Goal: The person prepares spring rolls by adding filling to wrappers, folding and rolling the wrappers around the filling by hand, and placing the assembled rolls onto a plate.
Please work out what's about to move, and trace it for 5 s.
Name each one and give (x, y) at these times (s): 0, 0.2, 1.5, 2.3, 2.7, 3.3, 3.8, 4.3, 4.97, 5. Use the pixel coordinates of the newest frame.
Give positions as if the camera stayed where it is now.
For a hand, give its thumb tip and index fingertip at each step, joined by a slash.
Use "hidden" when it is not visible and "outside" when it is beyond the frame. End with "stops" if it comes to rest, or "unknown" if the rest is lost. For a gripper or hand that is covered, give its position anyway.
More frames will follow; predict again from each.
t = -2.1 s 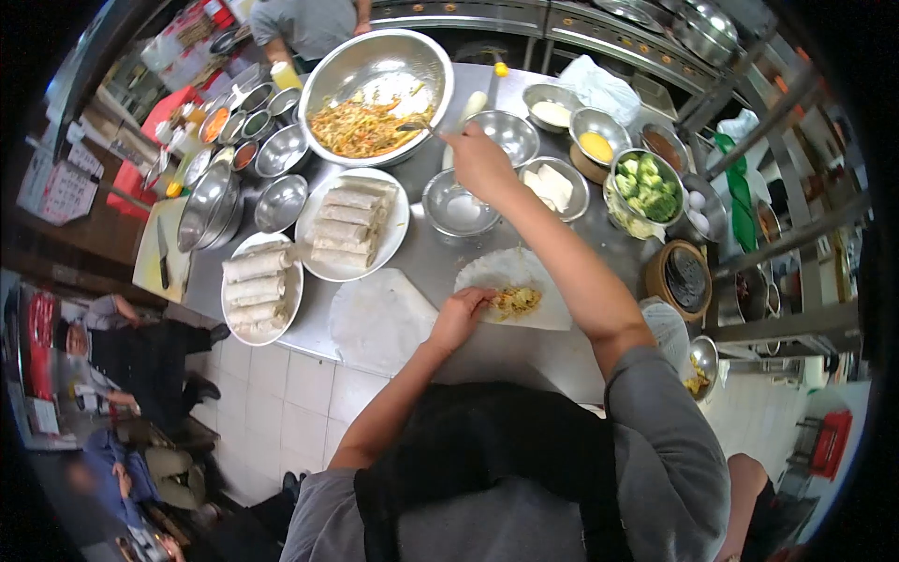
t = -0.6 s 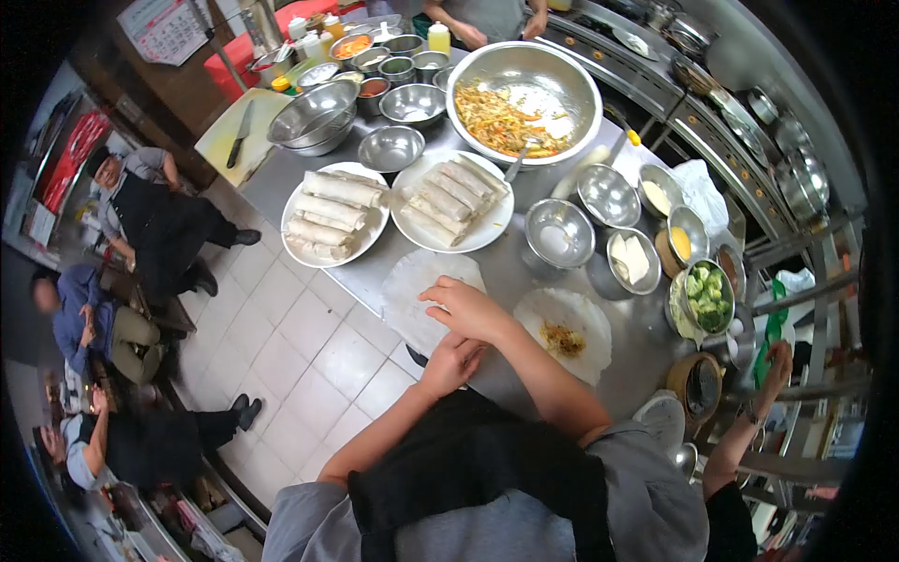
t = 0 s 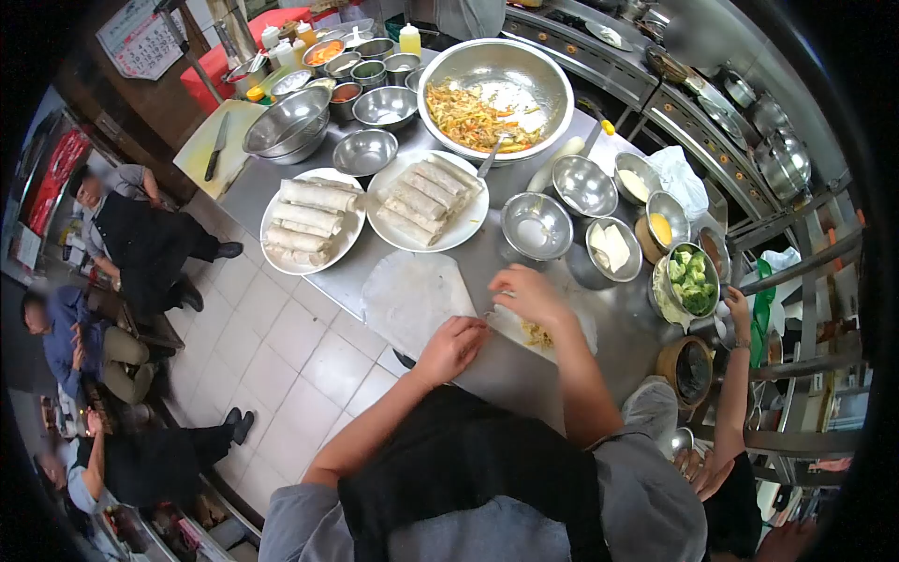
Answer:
left hand: (479, 344)/(488, 332) (516, 338)/(527, 318) (552, 337)/(558, 322) (546, 344)/(554, 330) (540, 337)/(551, 318) (540, 344)/(556, 320) (534, 333)/(550, 311) (507, 309)/(510, 292) (520, 323)/(538, 308) (518, 325)/(536, 309)
right hand: (497, 298)/(496, 288) (547, 309)/(548, 305) (567, 330)/(567, 325) (563, 337)/(564, 328) (560, 333)/(564, 326) (555, 348)/(563, 326) (569, 317)/(568, 311) (571, 290)/(577, 285) (567, 290)/(568, 288) (569, 291)/(569, 289)

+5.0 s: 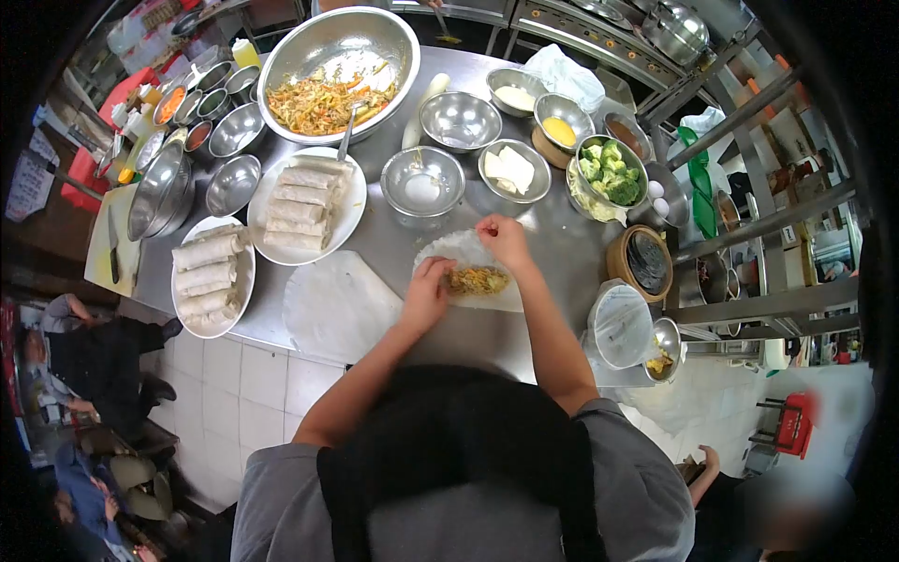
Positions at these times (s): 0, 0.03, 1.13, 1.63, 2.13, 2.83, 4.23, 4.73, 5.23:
spring roll wrapper with vegetable filling: (471, 275) (473, 276) (491, 273) (483, 276) (482, 274) (489, 272) (476, 274) (485, 276) (488, 274)
left hand: (443, 287)/(454, 265) (441, 290)/(452, 267) (479, 279)/(478, 262) (479, 292)/(488, 268) (456, 294)/(469, 266) (479, 290)/(483, 271) (456, 259)/(457, 253) (465, 261)/(475, 257) (471, 290)/(479, 269)
right hand: (480, 232)/(480, 229) (481, 233)/(481, 230) (511, 268)/(500, 261) (495, 287)/(494, 267) (509, 279)/(502, 269) (503, 286)/(505, 274) (496, 261)/(482, 251) (506, 271)/(496, 264) (501, 288)/(506, 265)

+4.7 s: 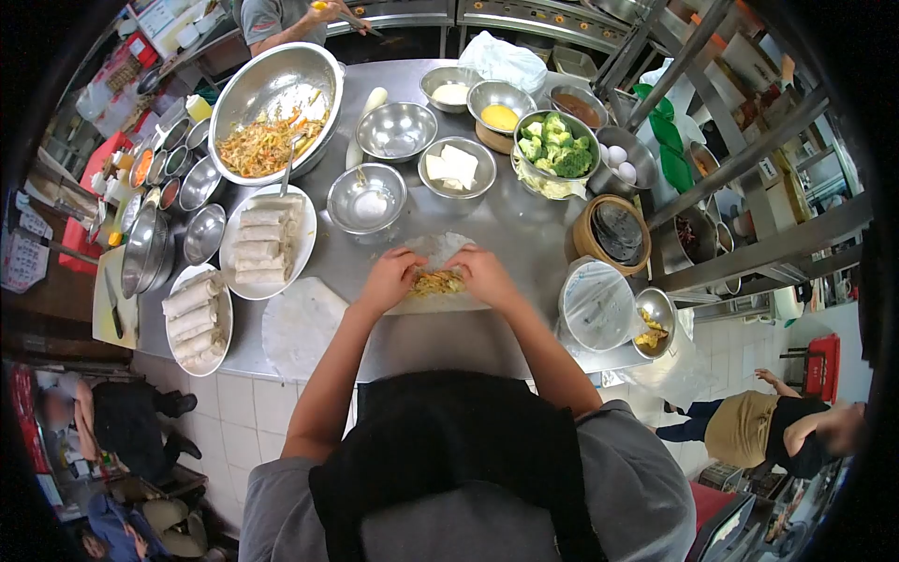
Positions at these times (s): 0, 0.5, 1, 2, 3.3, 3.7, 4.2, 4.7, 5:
white eggs: hidden hidden hidden hidden (614, 155) (629, 118) (378, 121) (384, 124) (383, 113)
left hand: (415, 268)/(424, 262) (424, 295)/(428, 273) (435, 301)/(435, 267) (444, 298)/(437, 254) (442, 296)/(438, 264) (406, 302)/(409, 272) (428, 303)/(430, 273) (399, 302)/(396, 276) (403, 299)/(402, 274)
right hand: (459, 270)/(447, 265) (457, 288)/(458, 264) (455, 286)/(451, 269) (567, 188)/(566, 174) (610, 166)/(621, 150) (620, 126)/(636, 114) (387, 141)/(384, 115) (396, 144)/(398, 127) (412, 148)/(409, 146)

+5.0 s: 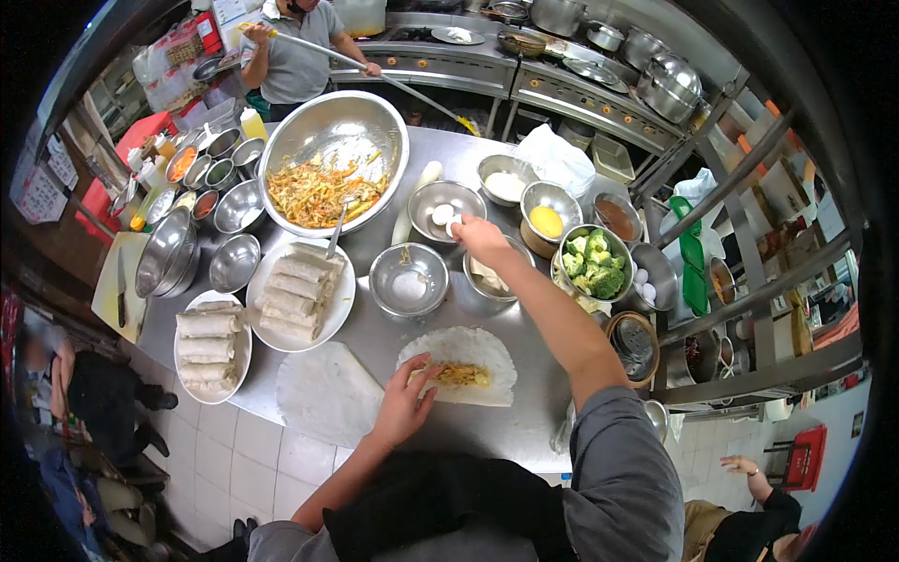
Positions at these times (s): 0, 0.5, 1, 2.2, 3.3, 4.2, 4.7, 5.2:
small steel bowl: (445, 212) (443, 186) stops
left hand: (433, 391)/(438, 369) (422, 392)/(424, 370) (422, 389)/(421, 366) (457, 392)/(464, 363) (458, 390)/(465, 365) (445, 391)/(457, 363) (429, 382)/(440, 361) (408, 371)/(397, 362)
right hand: (463, 239)/(459, 236) (462, 209)/(457, 203) (496, 368)/(498, 352) (479, 368)/(470, 361) (469, 388)/(470, 362) (463, 390)/(467, 364) (486, 385)/(484, 365) (512, 382)/(514, 377)

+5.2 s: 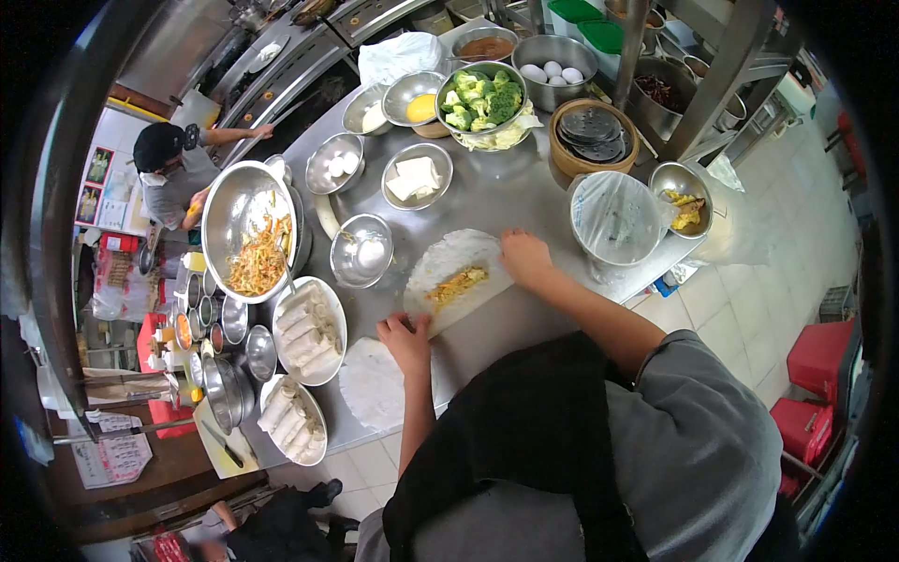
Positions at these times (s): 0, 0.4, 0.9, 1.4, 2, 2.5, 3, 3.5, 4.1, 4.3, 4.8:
left hand: (419, 317)/(404, 317) (423, 305)/(414, 307) (456, 299)/(431, 276) (453, 299)/(423, 275) (456, 304)/(442, 278) (469, 302)/(457, 280) (483, 314)/(465, 295) (444, 304)/(439, 293) (457, 302)/(445, 284) (462, 324)/(455, 310) (478, 318)/(465, 301)
right hand: (508, 255)/(508, 249) (498, 255)/(496, 240) (495, 258)/(487, 242) (485, 257)/(483, 242) (490, 261)/(480, 240) (464, 283)/(452, 250) (467, 276)/(458, 241) (476, 277)/(459, 259) (473, 291)/(468, 273) (486, 300)/(480, 286) (490, 303)/(486, 296)

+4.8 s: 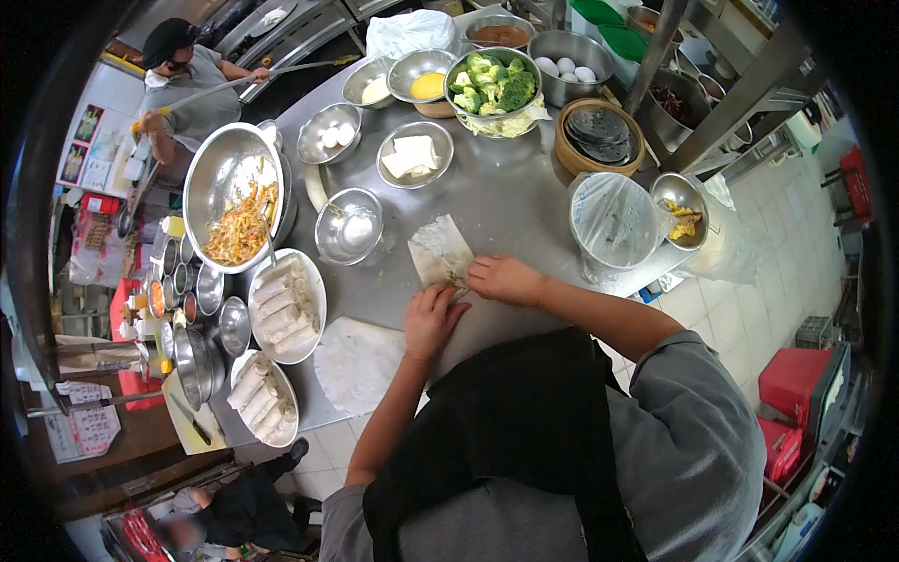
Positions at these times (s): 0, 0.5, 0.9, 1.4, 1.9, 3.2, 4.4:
left hand: (465, 306)/(454, 288) (442, 301)/(438, 288) (442, 289)/(441, 274) (429, 265)/(427, 254) (437, 271)/(441, 259) (445, 276)/(432, 252) (442, 270)/(432, 249)
right hand: (480, 292)/(476, 284) (477, 286)/(468, 277) (470, 280)/(462, 269) (458, 257)/(458, 252) (453, 254)/(454, 249) (459, 270)/(447, 253) (450, 262)/(435, 244)

